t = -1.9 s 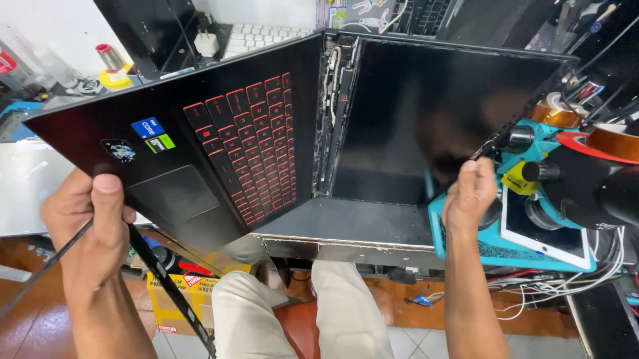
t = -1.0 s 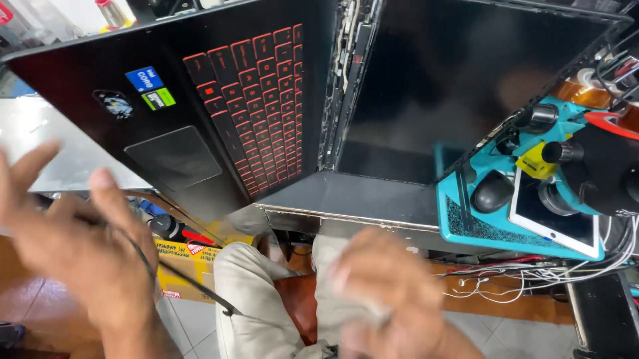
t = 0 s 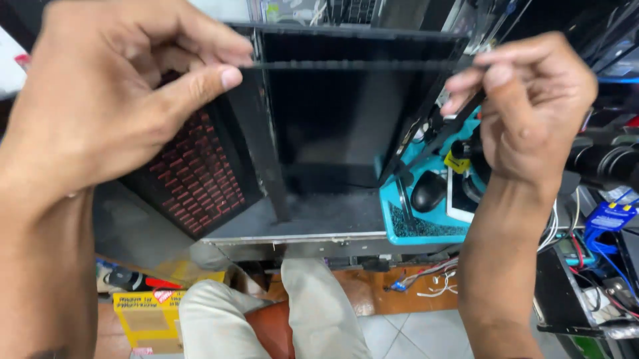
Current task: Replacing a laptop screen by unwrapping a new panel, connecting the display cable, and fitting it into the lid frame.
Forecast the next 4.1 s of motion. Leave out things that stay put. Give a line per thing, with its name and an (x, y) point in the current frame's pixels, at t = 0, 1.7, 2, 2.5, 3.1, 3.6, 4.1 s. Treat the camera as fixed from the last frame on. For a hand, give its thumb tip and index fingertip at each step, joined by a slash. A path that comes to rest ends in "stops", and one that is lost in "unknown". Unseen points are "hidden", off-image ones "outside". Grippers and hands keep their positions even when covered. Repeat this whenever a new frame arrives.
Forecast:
black screen bezel frame: (272, 160) (256, 132) stops
left hand: (242, 73)/(243, 61) (190, 39)/(198, 28) (212, 54)/(216, 19) (233, 52)/(221, 29) (235, 54)/(224, 25) (253, 39)/(248, 25) (251, 36)/(243, 28)
right hand: (489, 65)/(484, 65) (280, 26)/(278, 32) (278, 25)/(278, 40) (281, 24)/(282, 37) (278, 34)/(278, 32) (285, 18)/(272, 32) (279, 32)/(285, 27)

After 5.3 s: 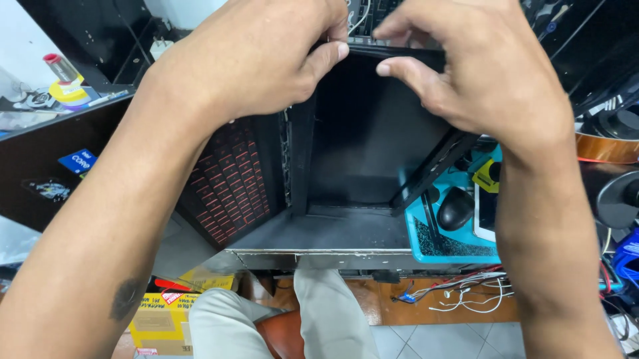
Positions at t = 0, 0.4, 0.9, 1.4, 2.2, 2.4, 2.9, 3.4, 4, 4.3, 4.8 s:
black laptop with red keys: (270, 150) (274, 147) (276, 146) (277, 146) (279, 146) (288, 144) (294, 150) (312, 149) (311, 153) stops
black screen bezel frame: (302, 148) (304, 146) (307, 145) (309, 147) (308, 149) (316, 148) (321, 151) (333, 151) (333, 170) stops
left hand: (337, 52)/(325, 51) (345, 58)/(340, 45) (343, 56)/(348, 54) (346, 53)/(346, 54) (397, 58)/(387, 67) (400, 55)/(396, 62) (464, 62)/(448, 70) (464, 59)/(434, 70) (504, 64)/(468, 65) (508, 57)/(472, 65) (508, 62)/(476, 58)
right hand: (383, 65)/(391, 39) (409, 48)/(404, 56) (403, 49)/(399, 53) (409, 55)/(427, 53) (462, 61)/(465, 54) (508, 65)/(536, 54) (530, 68)/(528, 82) (535, 59)/(537, 83) (556, 61)/(528, 66) (527, 72)/(524, 62) (524, 72)/(517, 67)

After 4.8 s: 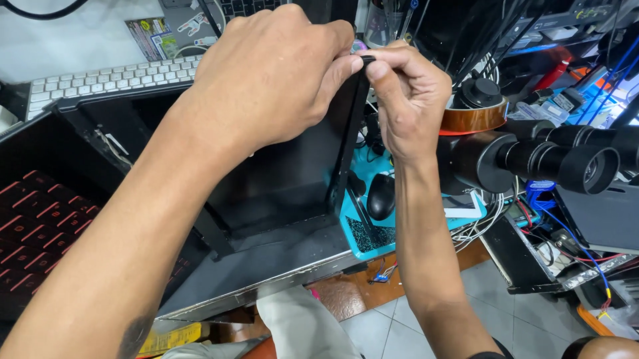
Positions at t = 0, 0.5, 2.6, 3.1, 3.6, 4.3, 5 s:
black laptop with red keys: (172, 211) (174, 210) (96, 224) (120, 220) (135, 210) (133, 217) (131, 205)
black screen bezel frame: (208, 223) (208, 222) (127, 210) (150, 207) (165, 190) (153, 183) (153, 181)
right hand: (367, 67)/(362, 60) (357, 83)/(361, 92) (104, 147)/(107, 109) (141, 144)/(167, 108) (136, 155)/(151, 129) (143, 161)/(137, 124) (144, 162)/(159, 138)

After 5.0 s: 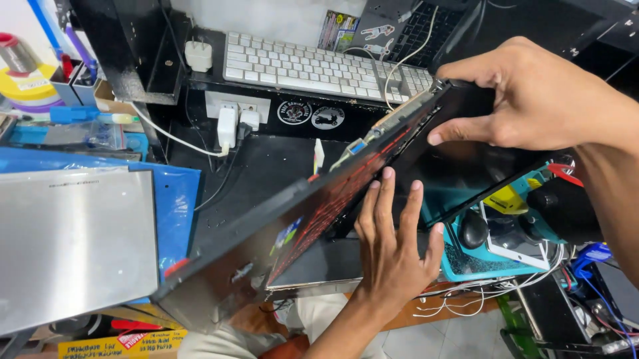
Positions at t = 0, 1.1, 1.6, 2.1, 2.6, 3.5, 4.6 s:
black laptop with red keys: (364, 175) (374, 175) (373, 172) (372, 173) (376, 173) (371, 168) (378, 167)
black screen bezel frame: (404, 160) (419, 162) (418, 163) (410, 166) (405, 163) (398, 168) (403, 164)
left hand: (438, 223)/(417, 186) (425, 194)/(407, 171) (415, 193)/(407, 174) (402, 195)/(394, 175) (407, 197)/(395, 168) (376, 216)/(377, 188) (416, 195)/(404, 162)
right hand: (430, 143)/(456, 128) (434, 148)/(452, 132) (435, 147)/(441, 131) (426, 137)/(448, 127) (430, 137)/(424, 122) (428, 129)/(434, 128) (427, 142)/(443, 133)

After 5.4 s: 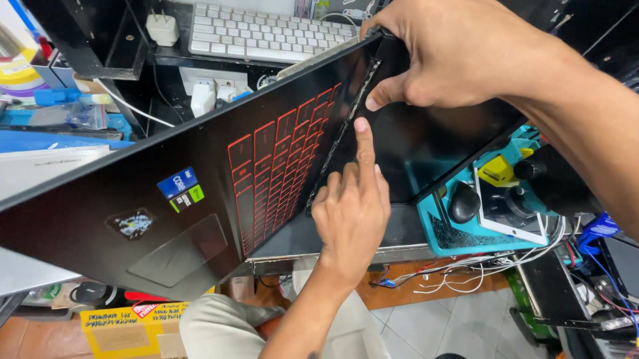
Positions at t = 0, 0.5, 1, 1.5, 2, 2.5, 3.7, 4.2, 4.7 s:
black laptop with red keys: (329, 138) (324, 142) (326, 141) (324, 141) (324, 139) (325, 139) (354, 146) (288, 149) (319, 159)
black screen bezel frame: (351, 140) (347, 140) (356, 137) (353, 139) (352, 135) (351, 135) (380, 139) (321, 132) (336, 139)
left hand: (371, 166)/(359, 126) (362, 176)/(348, 145) (364, 184)/(345, 152) (361, 190)/(340, 159) (357, 191)/(339, 161) (349, 200)/(336, 164) (399, 57)/(363, 61) (7, 321)/(1, 348) (135, 306)/(161, 300)
right hand: (372, 110)/(374, 85) (376, 107)/(394, 83) (383, 96)/(407, 71) (382, 101)/(372, 84) (382, 105)/(363, 79) (376, 108)/(364, 82) (499, 179)/(510, 159) (483, 155)/(460, 146) (532, 154)/(503, 144)

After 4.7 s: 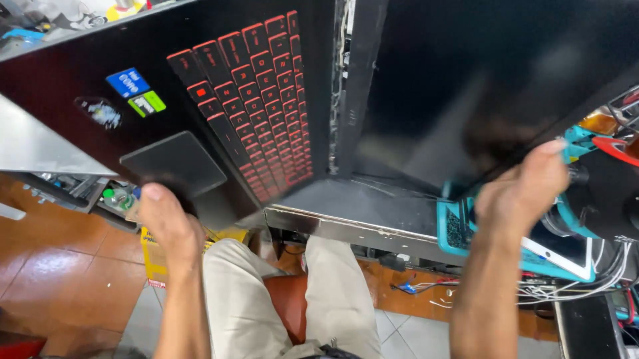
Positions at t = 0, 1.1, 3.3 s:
black laptop with red keys: (319, 105) (286, 140) (323, 113)
black screen bezel frame: (353, 100) (322, 118) (353, 111)
left hand: (151, 191)/(175, 199) (188, 277)/(197, 298) (164, 235)/(150, 205)
right hand: (558, 144)/(532, 132) (515, 51)/(495, 77) (509, 114)/(489, 94)

